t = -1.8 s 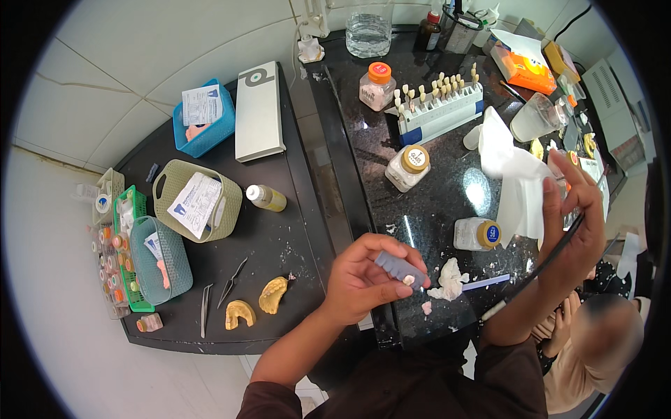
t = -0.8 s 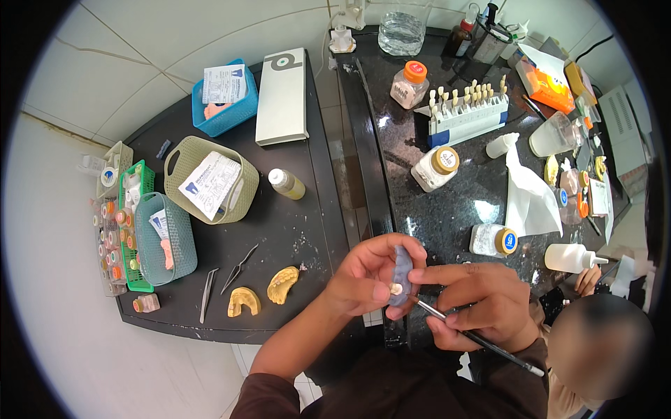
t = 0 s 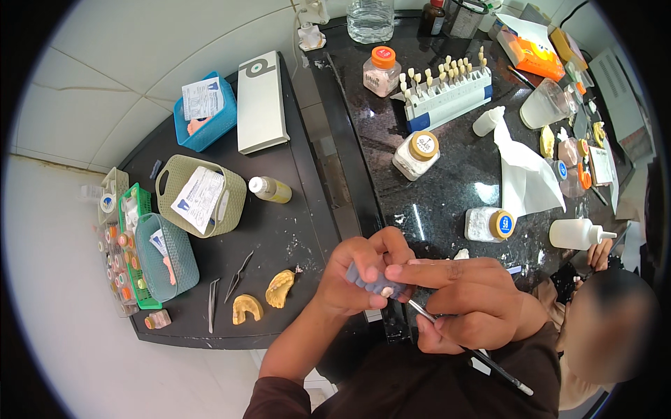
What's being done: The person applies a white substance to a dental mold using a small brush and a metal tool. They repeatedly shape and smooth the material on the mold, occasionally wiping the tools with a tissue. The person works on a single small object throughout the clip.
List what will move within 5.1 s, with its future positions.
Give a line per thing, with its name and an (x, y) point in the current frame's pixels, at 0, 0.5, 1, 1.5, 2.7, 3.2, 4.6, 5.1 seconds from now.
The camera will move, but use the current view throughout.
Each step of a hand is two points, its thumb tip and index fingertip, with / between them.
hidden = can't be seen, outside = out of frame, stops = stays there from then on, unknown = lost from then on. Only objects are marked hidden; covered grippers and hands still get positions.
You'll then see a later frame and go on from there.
blue-gray dental model with white tooth: (377, 282) (376, 283) (373, 285) (358, 270) (363, 261) (350, 241) (343, 229) (374, 233)
thin black-handled brush: (467, 347) (465, 345) (463, 346) (462, 337) (440, 367) (443, 347) (449, 338) (457, 360)
left hand: (381, 309)/(364, 277) (383, 310)/(363, 282) (381, 311)/(364, 285) (361, 289)/(341, 257) (360, 278)/(348, 243) (353, 258)/(344, 224) (342, 240)/(341, 207) (362, 245)/(364, 208)
right hand: (418, 313)/(458, 318) (416, 311)/(458, 316) (417, 308)/(452, 317) (412, 305)/(432, 301) (399, 347)/(403, 343) (400, 325)/(398, 325) (405, 329)/(405, 315) (583, 154)/(585, 155)

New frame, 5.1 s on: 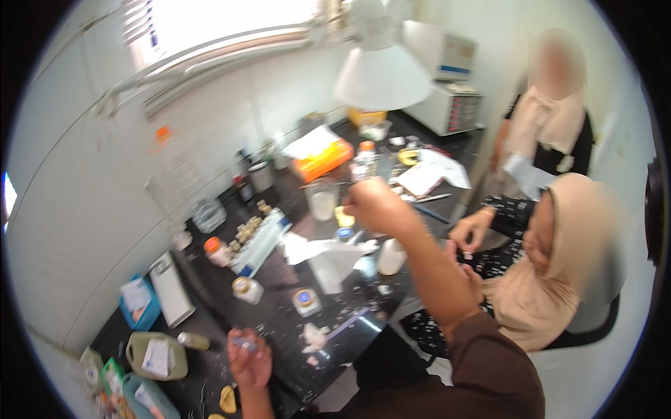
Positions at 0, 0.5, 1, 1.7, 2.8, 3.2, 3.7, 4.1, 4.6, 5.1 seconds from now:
blue-gray dental model with white tooth: (245, 345) (235, 351) (225, 357) (226, 361) (223, 364) stops
thin black-handled brush: (294, 379) (293, 386) (285, 393) (268, 369) stops
left hand: (240, 353)/(233, 334) (232, 350)/(226, 332) (229, 361)/(221, 347) (235, 369)/(221, 353) (237, 369)/(218, 359) stops
right hand: (342, 212)/(349, 209) (233, 372)/(224, 362) (249, 394)/(235, 389) (248, 367)/(249, 361) (246, 365)/(256, 361) (246, 366)/(255, 362) (245, 367)/(254, 362) (245, 367)/(248, 363) (246, 369)/(254, 365) (246, 370)/(249, 364)

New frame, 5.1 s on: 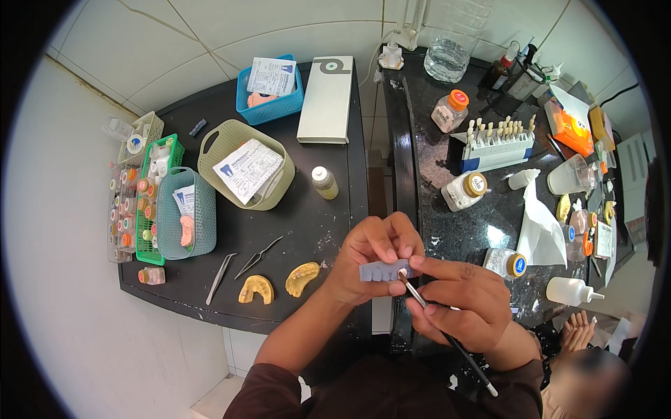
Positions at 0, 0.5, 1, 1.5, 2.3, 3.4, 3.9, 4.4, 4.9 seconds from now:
blue-gray dental model with white tooth: (386, 271) (392, 264) (390, 273) (380, 282) (388, 277) (386, 284) (386, 283) (385, 260) (380, 257)
thin black-handled brush: (450, 335) (457, 336) (459, 340) (470, 330) (465, 339) (468, 339) (463, 339) (474, 331) (461, 334)
left hand: (403, 295)/(386, 258) (381, 297)/(404, 251) (390, 301)/(397, 267) (389, 304)/(371, 273) (404, 290)/(381, 265) (406, 295)/(381, 274) (405, 297)/(384, 275) (382, 289)/(400, 220) (352, 263)/(404, 210)
right hand: (411, 300)/(439, 311) (415, 309)/(443, 314) (422, 309)/(445, 316) (426, 298)/(448, 298) (420, 290)/(445, 301) (420, 296)/(444, 306) (419, 295)/(442, 305) (421, 305)/(457, 305) (414, 307)/(427, 304)

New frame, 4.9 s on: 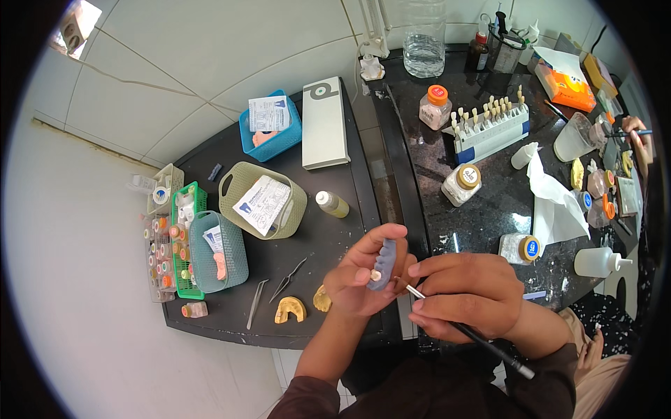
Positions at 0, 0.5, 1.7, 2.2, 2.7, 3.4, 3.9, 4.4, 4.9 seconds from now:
blue-gray dental model with white tooth: (383, 265) (388, 274) (380, 295) (385, 290) (390, 290) (446, 289) (450, 285) (452, 288) (454, 298)
thin black-handled brush: (465, 330) (464, 330) (449, 358) (453, 351) (456, 349) (530, 335) (527, 336) (528, 332) (518, 344)
left hand: (357, 275)/(400, 217) (368, 278)/(385, 252) (363, 317)/(373, 269) (378, 314)/(365, 273) (382, 313)/(374, 267) (444, 306)/(452, 268) (452, 301)/(452, 267) (451, 306)/(457, 276) (460, 307)/(459, 286)
right hand: (418, 308)/(425, 305) (419, 305)/(430, 304) (414, 335)/(439, 344) (414, 321)/(447, 334) (416, 321)/(438, 329) (486, 329)/(498, 326) (483, 327)/(493, 324) (483, 329)/(495, 325) (483, 330)/(508, 331)

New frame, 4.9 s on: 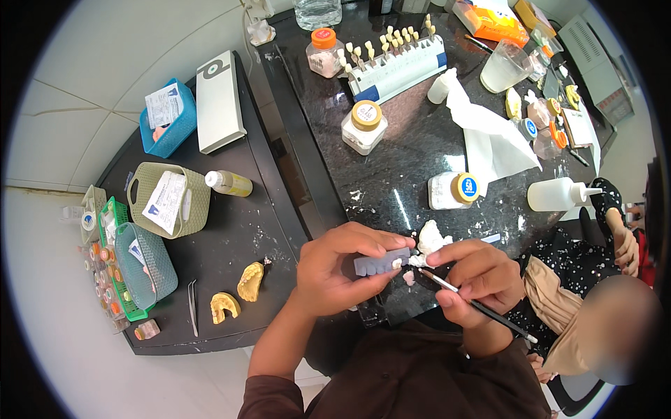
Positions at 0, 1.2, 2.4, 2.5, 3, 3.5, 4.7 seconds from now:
blue-gray dental model with white tooth: (382, 263) (382, 257) (378, 258) (377, 253) (372, 255) (371, 253) (389, 262)
thin black-handled brush: (477, 305) (460, 295) (463, 298) (467, 296) (466, 300) (465, 302) (457, 305)
left hand: (394, 271)/(382, 248) (395, 277)/(391, 233) (391, 280)/(386, 232) (380, 274)/(386, 209) (350, 256)/(398, 211) (351, 252)/(396, 216) (378, 278)/(392, 234)
right hand: (429, 295)/(461, 292) (415, 283)/(448, 278) (425, 289)/(456, 285) (431, 290)/(462, 285) (426, 288)/(458, 284) (421, 286)/(453, 284) (406, 291)/(436, 290)

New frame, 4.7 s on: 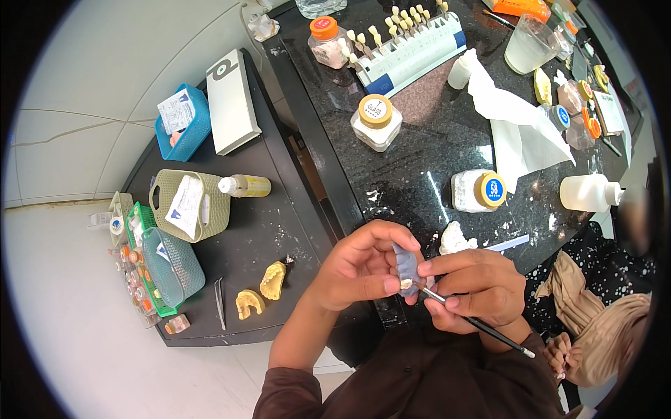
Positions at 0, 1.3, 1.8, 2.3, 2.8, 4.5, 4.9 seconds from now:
blue-gray dental model with white tooth: (406, 269) (403, 265) (393, 263) (401, 269) (396, 270) stops
left hand: (393, 286)/(410, 239) (383, 274)/(425, 226) (394, 278)/(382, 234) (415, 275)/(384, 271) (412, 272)/(374, 278) (415, 270)/(376, 264) (414, 274)/(380, 261)
right hand: (423, 300)/(452, 304) (426, 299)/(457, 302) (432, 296)/(465, 298) (429, 290)/(465, 293) (422, 294)/(454, 298) (423, 291)/(454, 296) (422, 288)/(453, 292)

